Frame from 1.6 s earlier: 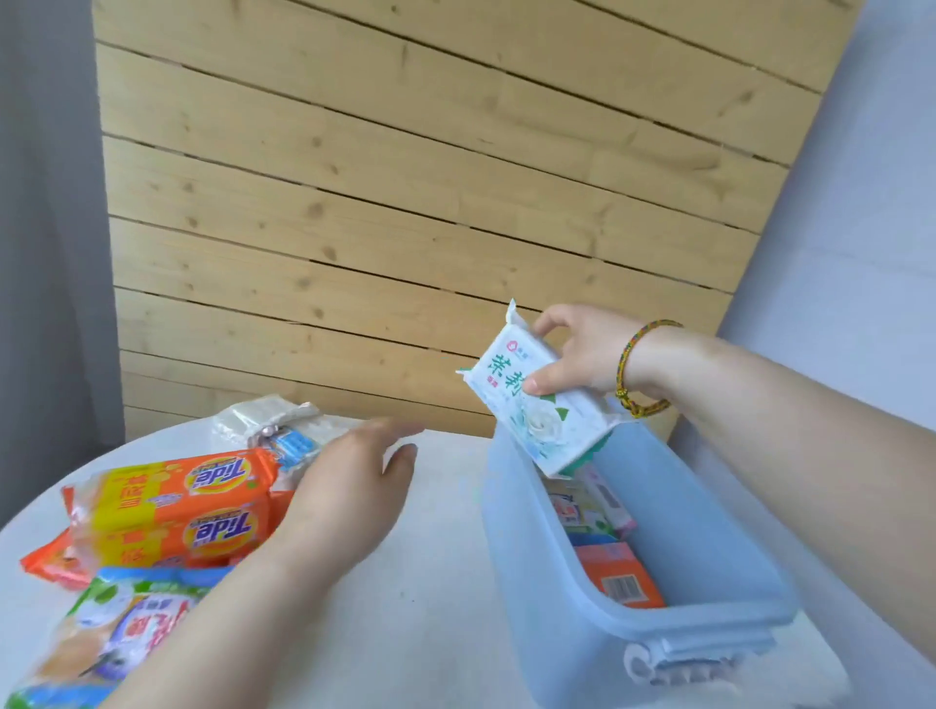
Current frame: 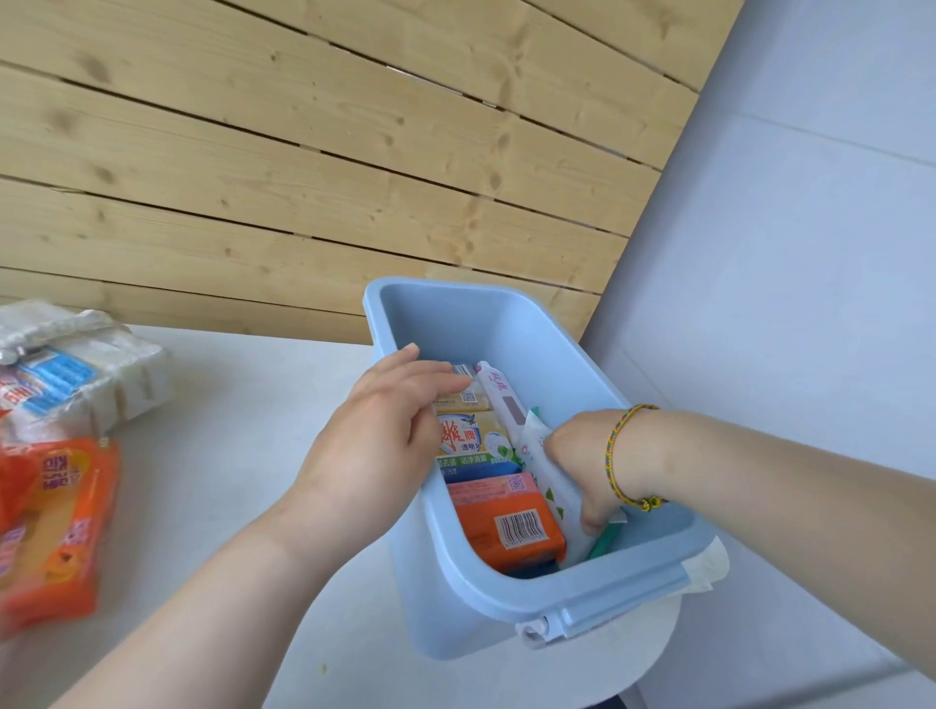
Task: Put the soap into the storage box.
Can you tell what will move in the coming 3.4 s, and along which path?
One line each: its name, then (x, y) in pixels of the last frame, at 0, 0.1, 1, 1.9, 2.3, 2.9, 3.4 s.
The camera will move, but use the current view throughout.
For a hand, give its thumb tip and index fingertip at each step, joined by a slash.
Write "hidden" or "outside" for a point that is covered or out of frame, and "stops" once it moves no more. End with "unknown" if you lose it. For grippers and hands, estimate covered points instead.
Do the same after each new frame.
white and green soap packet: (559, 482) (557, 488) (545, 539) (548, 464) stops
orange and pink soap packet: (51, 529) (51, 529) (51, 529) (51, 529) (51, 529) (88, 554) (126, 499)
orange Tide soap multipack: (12, 490) (12, 490) (12, 490) (12, 490) outside outside outside
left hand: (420, 382)/(469, 355) (419, 383)/(471, 355) (416, 383)/(469, 364) (46, 445)/(101, 404) outside outside outside

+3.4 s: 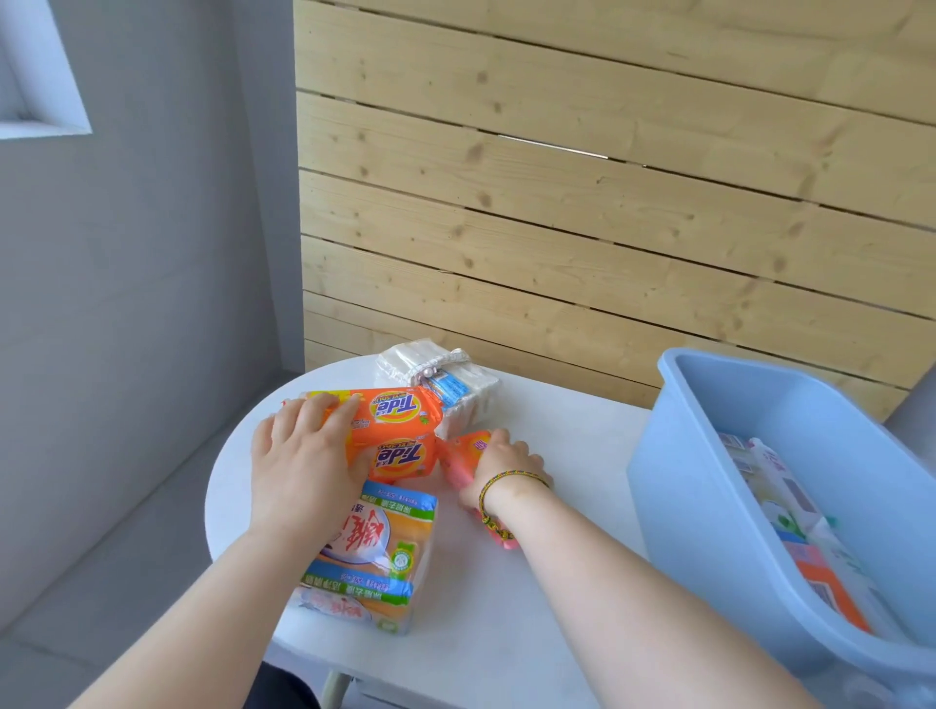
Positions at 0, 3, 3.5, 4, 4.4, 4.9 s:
orange and pink soap packet: (477, 479) hidden (848, 645) stops
left hand: (372, 436)/(351, 390) (716, 439)/(719, 388) (725, 431)/(709, 373) (559, 453)/(581, 436) (357, 495)/(337, 447) (369, 513)/(322, 449)

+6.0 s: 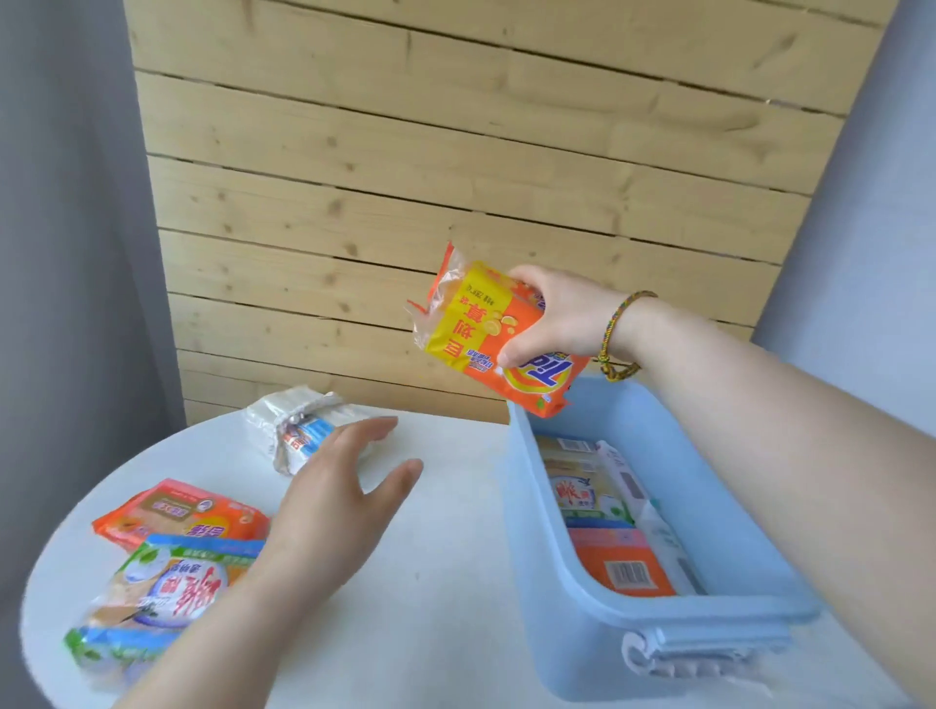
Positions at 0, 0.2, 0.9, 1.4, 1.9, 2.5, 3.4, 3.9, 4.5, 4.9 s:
orange Tide soap multipack: (500, 333) (608, 349) (568, 428) (565, 433) (576, 430) (592, 411) stops
blue and green edged soap multipack: (168, 602) (168, 602) (168, 602) (168, 602) (168, 602) (168, 602) (218, 592) (361, 433) (617, 417) (619, 465)
left hand: (414, 451)/(398, 406) (531, 399)/(494, 374) (531, 415)/(519, 399) (531, 413)/(517, 390) (536, 412)/(519, 393) (209, 515)/(241, 522) (154, 617)/(158, 595) (302, 434)/(296, 400) (598, 402)/(559, 376) (606, 486)/(600, 382)
right hand: (488, 363)/(487, 289) (600, 376)/(598, 300) (573, 446)/(564, 388) (574, 438)/(559, 377) (575, 454)/(570, 375) (420, 410)/(410, 425) (209, 653)/(217, 533) (372, 454)/(392, 339) (633, 383)/(628, 408) (626, 423)/(629, 448)

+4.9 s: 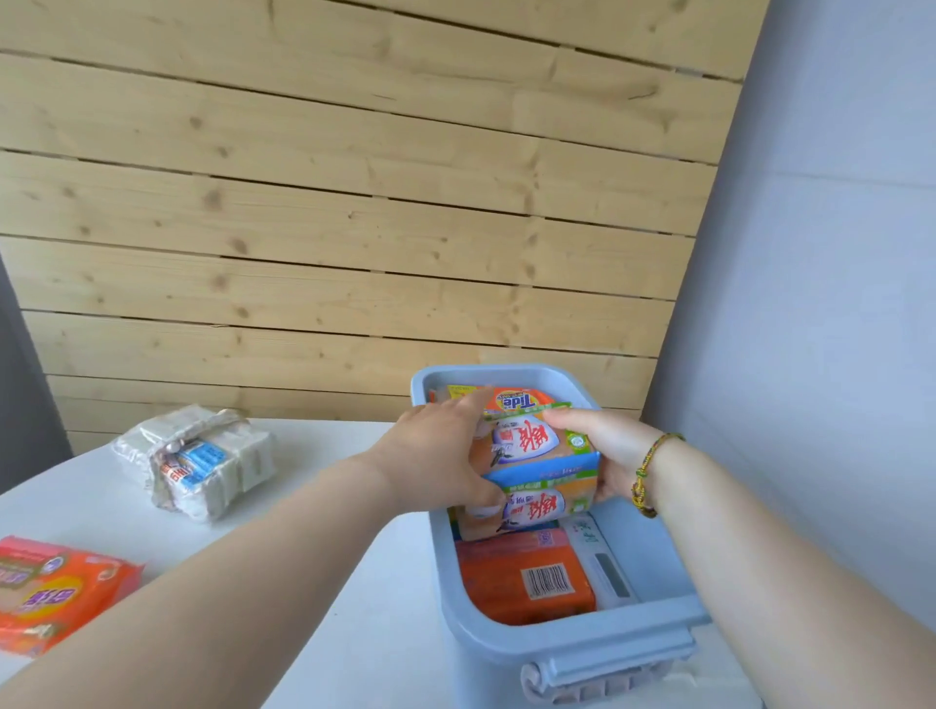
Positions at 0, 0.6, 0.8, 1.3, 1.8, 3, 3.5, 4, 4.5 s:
orange and pink soap packet: (51, 589) (51, 589) (51, 589) (51, 589) (51, 589) (65, 559) (394, 419) (604, 423) (571, 390)
left hand: (504, 490)/(498, 374) (493, 484)/(490, 389) (498, 479)/(489, 387) (519, 464)/(488, 392) (250, 478)/(271, 454) (33, 598)/(27, 544) (318, 432)/(332, 391) (506, 470)/(494, 385) (490, 468)/(491, 392)
right hand: (530, 416)/(532, 443) (527, 423)/(516, 423) (528, 418)/(524, 399) (524, 411)/(529, 396) (444, 362)/(419, 364) (69, 556)/(67, 528) (361, 393)/(376, 318) (584, 402)/(593, 342) (570, 415)/(564, 370)

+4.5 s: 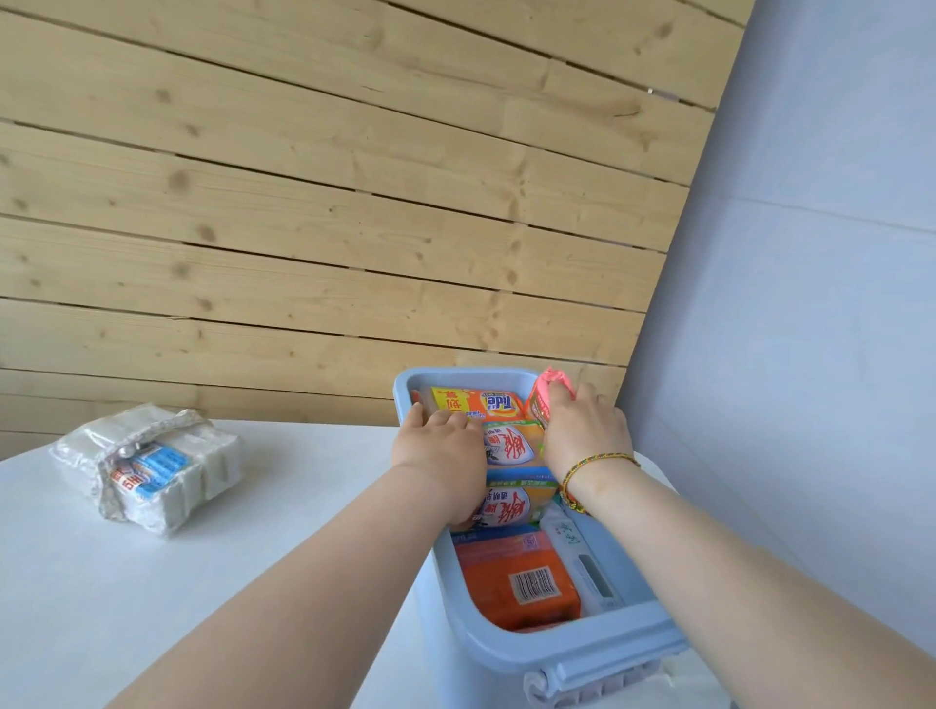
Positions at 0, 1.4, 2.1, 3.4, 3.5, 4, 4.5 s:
orange and pink soap packet: (554, 398) (557, 439) stops
plastic-wrapped white soap bundle: (148, 466) (148, 466) (143, 467) (552, 463) (555, 498) (534, 543) (523, 561)
left hand: (478, 475)/(479, 399) (191, 455)/(217, 432) (72, 541)/(35, 513) (439, 398)/(417, 385) (467, 423)/(444, 390) (443, 449)/(406, 397) (440, 445)/(409, 393)
right hand: (557, 423)/(551, 378) (289, 401)/(305, 355) (123, 504)/(174, 396) (577, 534)/(540, 360) (575, 564)/(534, 395) (580, 578)/(497, 454) (557, 603)/(485, 490)

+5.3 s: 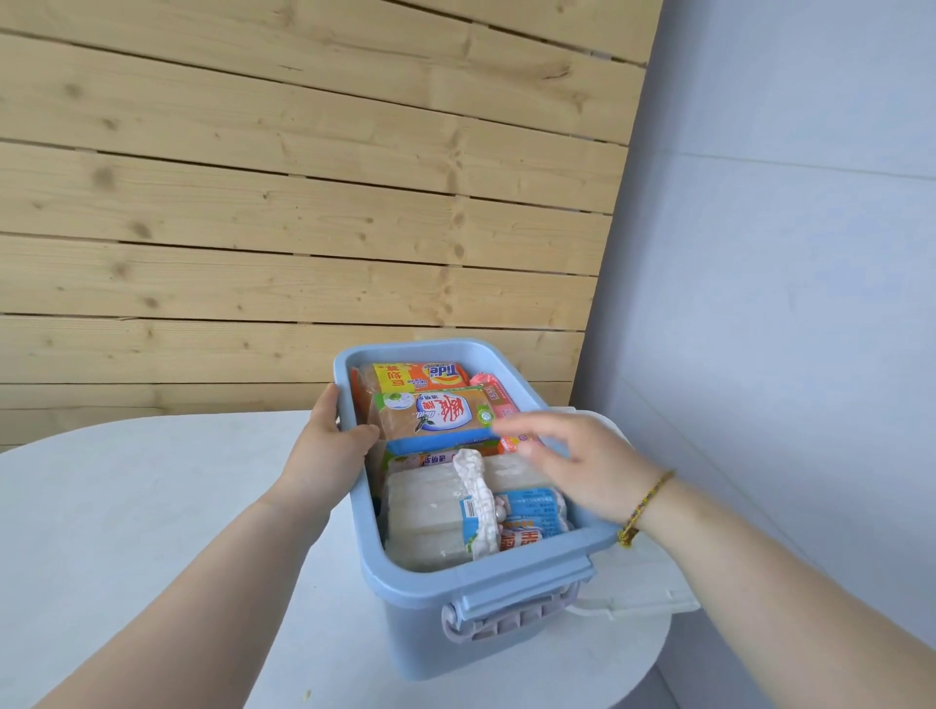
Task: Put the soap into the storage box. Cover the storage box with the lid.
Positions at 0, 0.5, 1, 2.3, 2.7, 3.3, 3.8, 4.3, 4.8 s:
white box lid: (629, 563) (618, 516) (626, 482) (209, 510) (240, 498) (317, 442) (320, 437) (329, 428) (329, 430)
blue storage box: (465, 509) (465, 509) (473, 516) (261, 632) (263, 623) (341, 546) (345, 545) stops
left hand: (373, 420)/(338, 373) (381, 423)/(339, 377) (373, 439)/(379, 420) (66, 362)/(67, 389) (108, 440)/(97, 458) (172, 437)/(190, 451) (180, 443)/(174, 409) (174, 432)/(189, 405) (165, 450)/(91, 426)
right hand: (513, 435)/(480, 419) (682, 532)/(682, 549) (699, 487)/(691, 500) (316, 612)/(298, 557) (331, 588)/(294, 560) (510, 420)/(493, 438) (496, 427)/(502, 417) (494, 399)/(501, 413) (481, 400)/(486, 408)

